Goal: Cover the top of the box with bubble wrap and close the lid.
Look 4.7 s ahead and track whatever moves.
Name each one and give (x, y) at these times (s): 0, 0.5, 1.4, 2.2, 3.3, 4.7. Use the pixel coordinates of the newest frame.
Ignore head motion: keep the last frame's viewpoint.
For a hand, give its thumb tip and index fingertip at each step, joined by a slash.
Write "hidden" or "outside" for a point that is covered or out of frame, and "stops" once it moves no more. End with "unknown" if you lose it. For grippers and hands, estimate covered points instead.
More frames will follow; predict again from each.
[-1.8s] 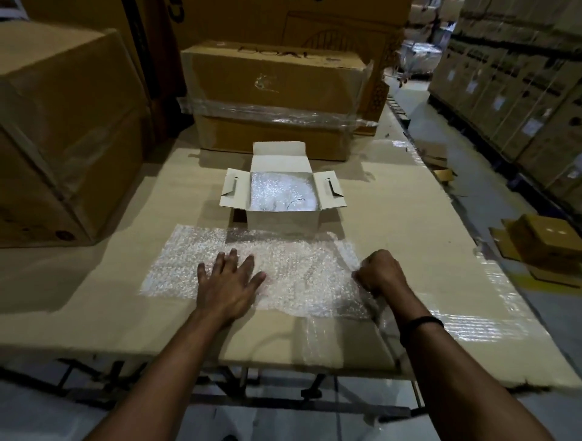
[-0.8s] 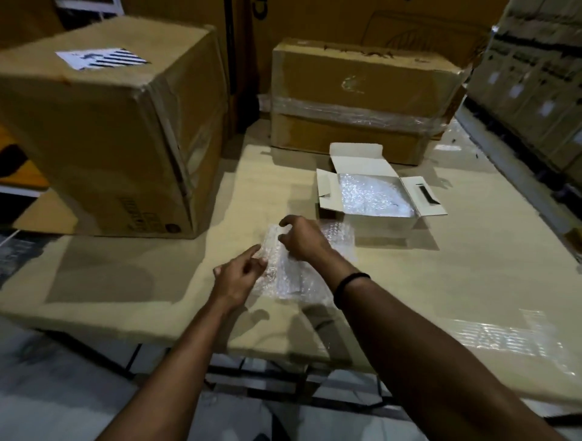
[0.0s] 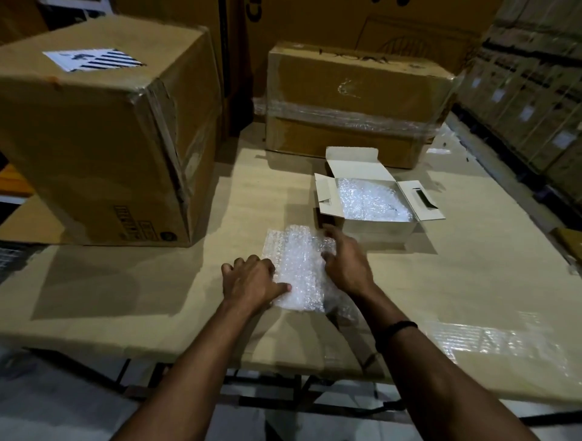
clear bubble wrap sheet: (302, 269) (312, 275) (344, 284) (383, 221) (371, 222) (380, 223)
left hand: (291, 282)/(272, 270) (289, 277)/(283, 252) (320, 254)/(310, 228) (356, 173)/(355, 181) (347, 186)/(343, 170) (376, 192)/(377, 193)
right hand: (328, 254)/(327, 224) (334, 274)/(362, 273) (374, 254)/(369, 254) (417, 182)/(420, 174) (393, 194)/(397, 189) (407, 192)/(393, 191)

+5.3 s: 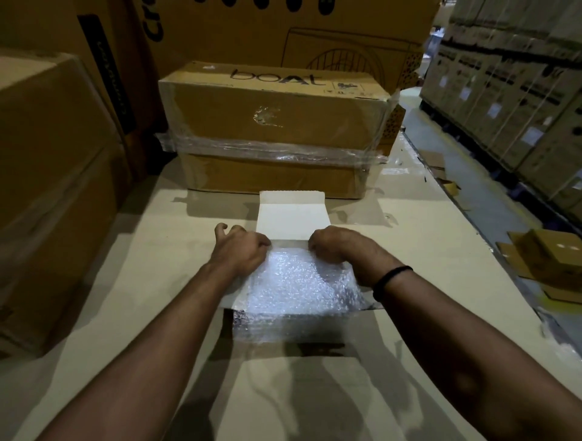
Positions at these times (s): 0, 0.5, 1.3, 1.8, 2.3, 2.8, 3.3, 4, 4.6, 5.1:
clear bubble wrap sheet: (296, 289) (297, 286) (297, 286) (295, 284) (295, 283) (298, 277) (297, 276) stops
left hand: (261, 241)/(270, 240) (254, 242)/(264, 236) (260, 265)/(256, 260) (265, 285)/(258, 275) (279, 308)/(272, 304) (279, 289)/(279, 272) (253, 295)/(278, 296) (302, 300)/(282, 298) (268, 292)/(262, 287) (297, 303)/(268, 276)
right hand: (322, 248)/(315, 249) (318, 242)/(308, 249) (329, 269)/(336, 270) (333, 283)/(332, 278) (334, 310)/(330, 298) (333, 290)/(334, 286) (342, 293)/(329, 300) (316, 302)/(332, 270) (333, 302)/(338, 285) (317, 301)/(328, 270)

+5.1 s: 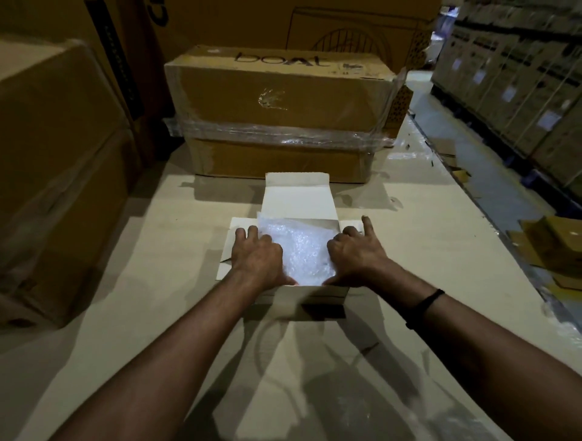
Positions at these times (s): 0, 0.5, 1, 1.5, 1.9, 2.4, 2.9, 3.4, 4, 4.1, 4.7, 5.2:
clear bubble wrap sheet: (301, 251) (299, 249) (299, 246) (297, 246) (298, 245) (294, 245) (281, 246) (291, 245) (286, 256) (287, 259) (290, 276) (290, 276)
left hand: (301, 279)/(273, 255) (270, 278)/(263, 255) (267, 270)/(275, 216) (269, 280)/(277, 230) (270, 278)/(277, 230) (271, 277)/(276, 224) (272, 277)/(277, 224) (269, 271)/(268, 241) (275, 274)/(268, 265) (277, 273)/(270, 262) (240, 247)/(242, 243) (302, 263)/(288, 227)
right hand: (321, 278)/(332, 249) (335, 279)/(338, 252) (339, 277)/(329, 237) (334, 278)/(312, 223) (339, 272)/(313, 228) (336, 271)/(309, 225) (323, 279)/(292, 257) (332, 280)/(344, 261) (326, 273)/(299, 266) (325, 274)/(298, 265) (361, 254)/(373, 243) (320, 245)/(320, 244)

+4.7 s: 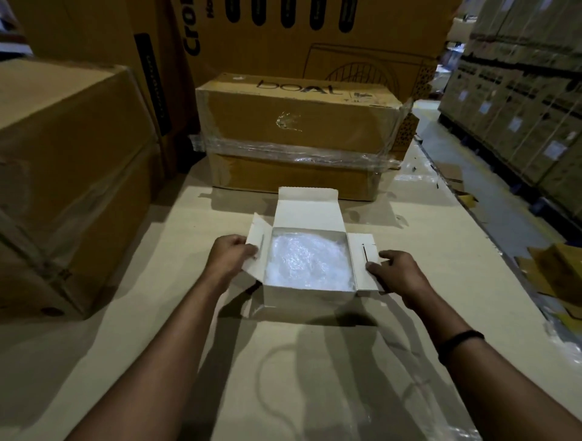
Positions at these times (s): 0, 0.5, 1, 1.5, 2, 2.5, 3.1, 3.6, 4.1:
left hand: (255, 252)/(257, 248) (311, 271)/(299, 237) (290, 261)/(286, 239) (289, 264)/(287, 242) (290, 261)/(284, 238) (273, 267)/(270, 246) (282, 252)/(278, 237) (282, 262)/(280, 244) (268, 289)/(273, 270)
right hand: (367, 266)/(379, 256) (329, 255)/(329, 254) (332, 278)/(326, 262) (334, 218)/(343, 218) (341, 176)/(338, 180) (336, 269)/(332, 255) (331, 252)/(334, 236) (321, 267)/(324, 251) (334, 296)/(334, 265)

